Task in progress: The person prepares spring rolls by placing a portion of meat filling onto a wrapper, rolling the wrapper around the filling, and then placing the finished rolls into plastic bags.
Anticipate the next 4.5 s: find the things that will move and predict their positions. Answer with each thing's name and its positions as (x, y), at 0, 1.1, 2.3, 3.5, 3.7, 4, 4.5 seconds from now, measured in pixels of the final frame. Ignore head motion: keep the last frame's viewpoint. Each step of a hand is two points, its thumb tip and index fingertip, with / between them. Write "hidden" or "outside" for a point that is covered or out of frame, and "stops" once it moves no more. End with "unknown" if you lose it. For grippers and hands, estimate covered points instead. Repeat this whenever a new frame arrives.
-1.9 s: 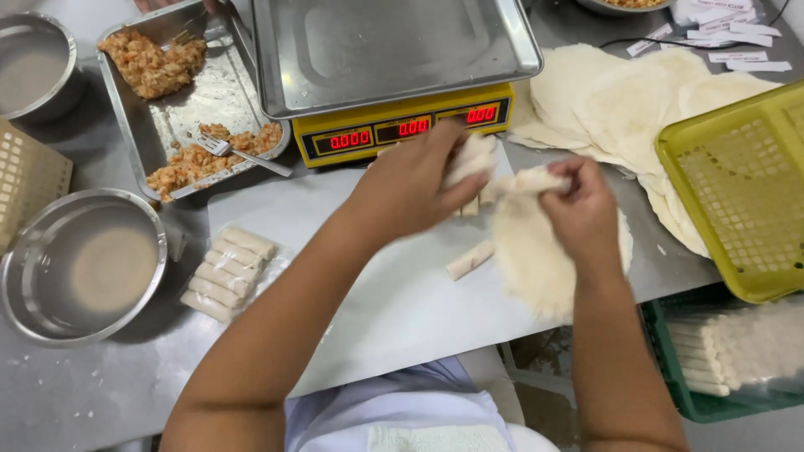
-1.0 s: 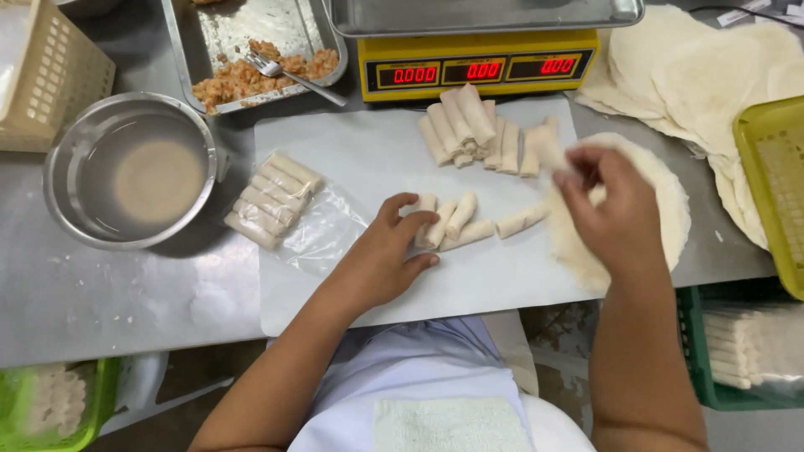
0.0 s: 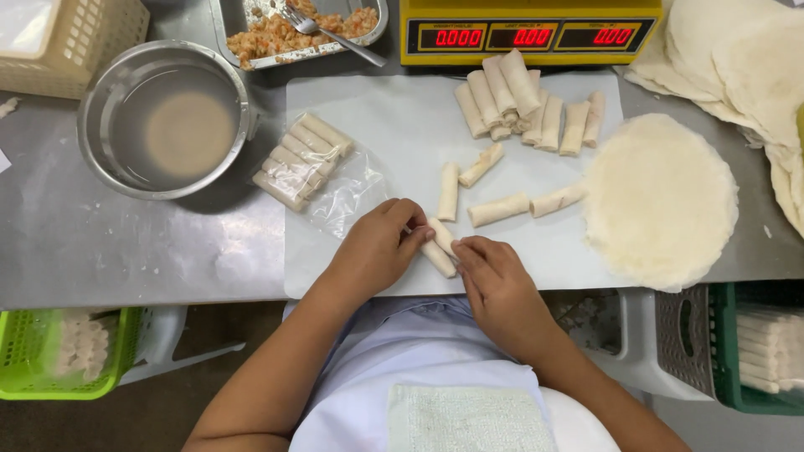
spring roll: (442, 236) (437, 261) (441, 256) (442, 257) (438, 251) stops
spring roll: (499, 210) (446, 240) stops
spring roll: (448, 191) (448, 191) (461, 223) (461, 228) (465, 234) stops
spring roll: (481, 164) (481, 164) (481, 164) (494, 169) (486, 184) (497, 199) (508, 176)
left hand: (423, 232)/(422, 226) (457, 277)/(435, 216) (465, 263)/(446, 201) (459, 220)/(453, 182) (480, 199)/(483, 154) (488, 206)/(493, 184) (477, 177)/(485, 153)
right hand: (459, 265)/(452, 247) (456, 264)/(460, 255) (469, 248)/(464, 226) (503, 192)/(511, 170) (499, 206)/(499, 186) (509, 202)/(503, 194) (513, 197)/(519, 177)

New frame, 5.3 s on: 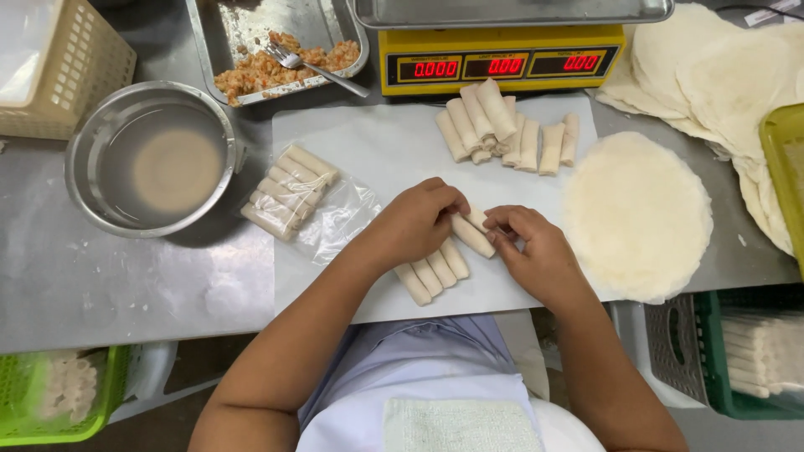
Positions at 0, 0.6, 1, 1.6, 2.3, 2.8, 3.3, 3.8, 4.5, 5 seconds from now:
spring roll: (413, 284) (413, 284) (413, 284) (413, 284) (413, 284) (419, 276) (448, 264) (451, 202) (444, 196) (455, 196)
spring roll: (427, 276) (427, 276) (427, 276) (427, 276) (436, 265) (431, 264) (431, 262) (431, 262) (431, 262) (441, 262)
spring roll: (441, 267) (441, 267) (441, 267) (441, 267) (440, 249) stops
spring roll: (455, 259) (455, 259) (455, 259) (452, 254) (441, 236) stops
spring roll: (472, 236) (466, 242) (468, 245) (465, 243) (438, 219) (444, 221) stops
spring roll: (479, 218) (477, 230) (477, 232) (477, 233) (438, 206) (445, 207) (445, 207) (449, 193) stops
left hand: (447, 218)/(460, 212) (443, 215)/(456, 205) (446, 217)/(468, 208) (432, 226)/(465, 208) (417, 213)/(426, 186) (403, 251)/(411, 243) (408, 230)/(419, 221) (422, 182)/(432, 177) (425, 181)/(442, 178) (438, 256)/(442, 194)
right hand: (491, 237)/(489, 229) (495, 236)/(486, 223) (489, 236)/(482, 227) (491, 239)/(485, 221) (462, 225)/(457, 215) (458, 282)/(451, 269) (481, 273)/(480, 258) (484, 214)/(481, 202) (481, 214)/(465, 211) (463, 192)/(458, 184)

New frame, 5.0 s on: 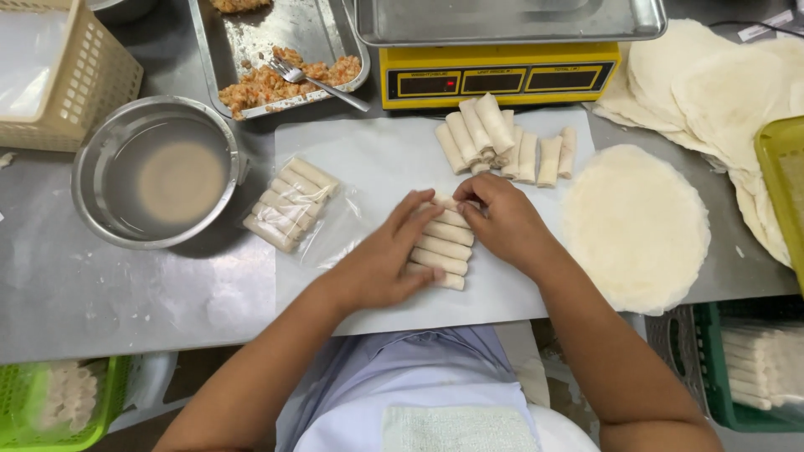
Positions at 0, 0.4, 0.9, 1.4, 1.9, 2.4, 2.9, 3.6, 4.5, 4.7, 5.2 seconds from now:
clear plastic bag of spring rolls: (305, 213) (305, 213) (305, 213) (317, 208) (308, 180) (308, 184) (316, 196) (313, 194) (318, 200) (321, 200) (322, 192)
spring roll: (451, 218) (448, 217) (448, 221) (432, 221) (473, 221) (458, 218) (414, 271) (375, 236) (367, 247) (369, 249) hidden
spring roll: (440, 277) (444, 279) (444, 282) (432, 273) (459, 271) (451, 268) (427, 326) (364, 292) (306, 254) (302, 250) hidden
spring roll: (441, 262) (449, 264) (448, 266) (437, 257) (467, 255) (458, 252) (432, 308) (378, 271) (332, 249) (328, 245) hidden
spring roll: (443, 247) (454, 250) (460, 251) (439, 243) (473, 241) (461, 237) (432, 292) (383, 258) (350, 250) (345, 246) hidden
spring roll: (448, 234) (457, 235) (461, 236) (438, 231) (475, 229) (461, 224) (427, 279) (382, 244) (361, 247) (359, 250) hidden
spring roll: (447, 203) (441, 201) (445, 205) (440, 204) (484, 205) (464, 200) (419, 251) (387, 219) (385, 242) (389, 244) hidden
left hand: (437, 270)/(440, 209) (462, 300)/(454, 219) (447, 218)/(438, 172) (311, 218)/(313, 191) (364, 237)/(350, 196) (347, 248)/(360, 230) (342, 265)/(356, 241) (343, 275)/(343, 258) (336, 296)/(341, 267) (358, 292)/(357, 267) (382, 240)/(379, 231)
right hand: (461, 206)/(456, 199) (456, 202)/(446, 194) (445, 253)/(450, 198) (423, 281)/(438, 208) (446, 284)/(481, 209) (441, 276)/(466, 201) (423, 332)/(426, 260) (364, 320)/(363, 273) (378, 277)/(387, 242) (409, 246)/(408, 226) (398, 251)/(405, 255)

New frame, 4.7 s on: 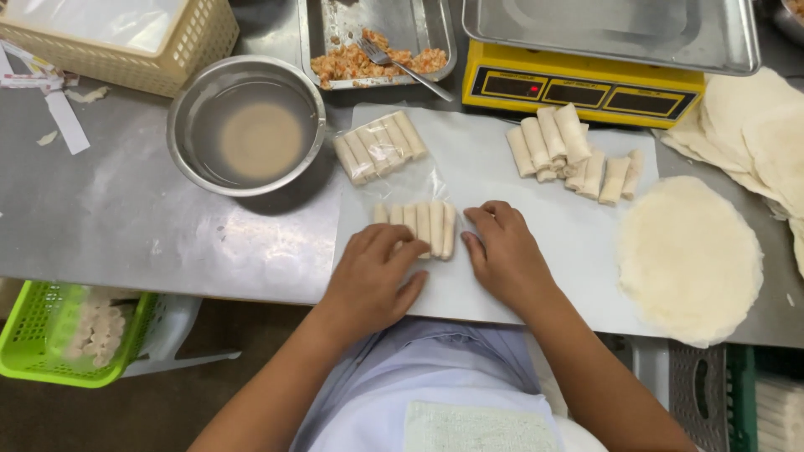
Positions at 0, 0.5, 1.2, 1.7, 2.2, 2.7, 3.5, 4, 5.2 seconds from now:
clear plastic bag of spring rolls: (393, 176) (394, 168) (395, 183) (393, 185) (406, 192) (399, 199) (400, 200) (399, 199) (408, 204)
left hand: (418, 269)/(422, 244) (446, 224)/(444, 215) (391, 268)/(394, 267) (439, 238)/(423, 214) (413, 259)/(421, 250) (413, 281)/(422, 278) (424, 280)/(430, 280) (424, 282)/(430, 284) (434, 292)/(435, 291)
right hand: (469, 234)/(469, 215) (457, 237)/(462, 243) (400, 245)/(427, 203) (451, 241)/(451, 222) (475, 243)/(469, 221) (424, 251)/(437, 205) (415, 259)/(410, 244) (420, 251)/(403, 211) (443, 247)/(463, 210)

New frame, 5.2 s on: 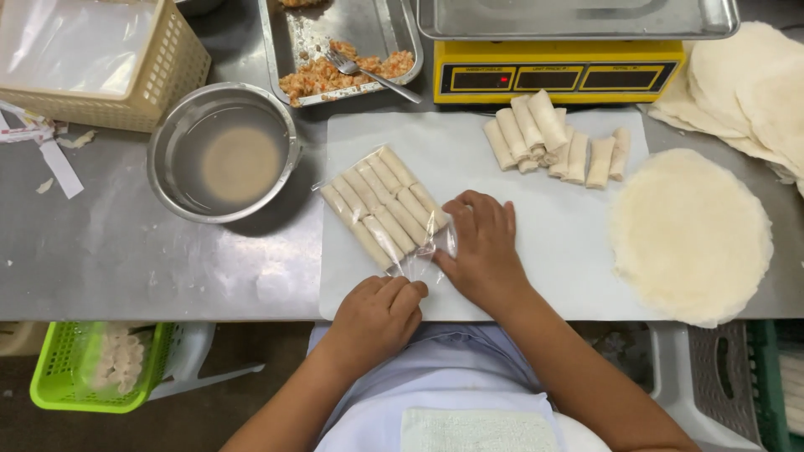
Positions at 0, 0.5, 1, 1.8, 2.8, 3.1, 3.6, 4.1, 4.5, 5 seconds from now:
left hand: (418, 296)/(419, 295) (406, 221)/(407, 212) (419, 220)/(417, 214) (413, 181)/(408, 168) (380, 238)/(365, 197) (424, 294)/(420, 275) (406, 274)/(404, 262) (414, 203)/(413, 198) (439, 212)/(447, 180) (462, 327)/(471, 273)
right hand: (429, 249)/(444, 210) (452, 233)/(456, 220) (453, 226)/(455, 225) (457, 240)/(465, 235) (410, 257)/(420, 220) (401, 262)/(406, 222) (426, 244)/(441, 204) (459, 236)/(474, 240) (462, 238)/(473, 246) (464, 240)/(474, 237)

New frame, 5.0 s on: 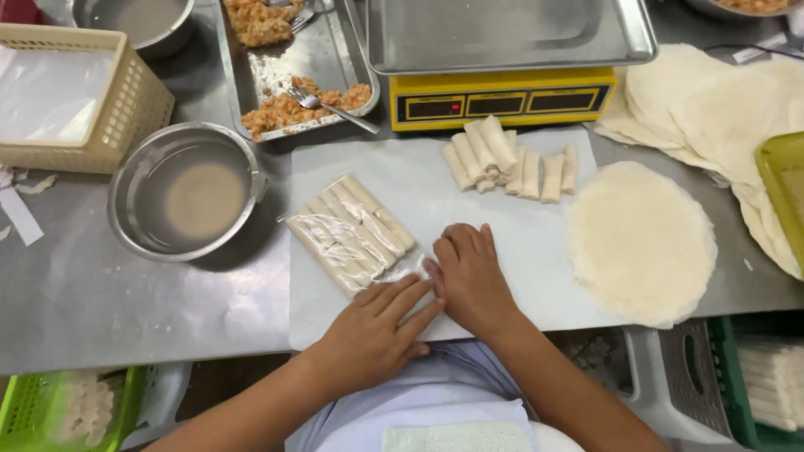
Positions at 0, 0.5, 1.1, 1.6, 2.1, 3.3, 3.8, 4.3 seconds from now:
clear plastic bag of spring rolls: (352, 235) (349, 240) (532, 297) (662, 289) outside (789, 376) hidden hidden
left hand: (431, 347)/(436, 293) (371, 311)/(375, 313) (498, 267)/(509, 258) (478, 268)/(477, 232) (447, 345)/(470, 296) (437, 345)/(458, 297) (427, 365)/(453, 311) (301, 226)/(304, 205)
right hand: (429, 262)/(439, 258) (427, 254)/(430, 224) (600, 275)/(571, 261) (734, 291)/(722, 282) outside outside unknown

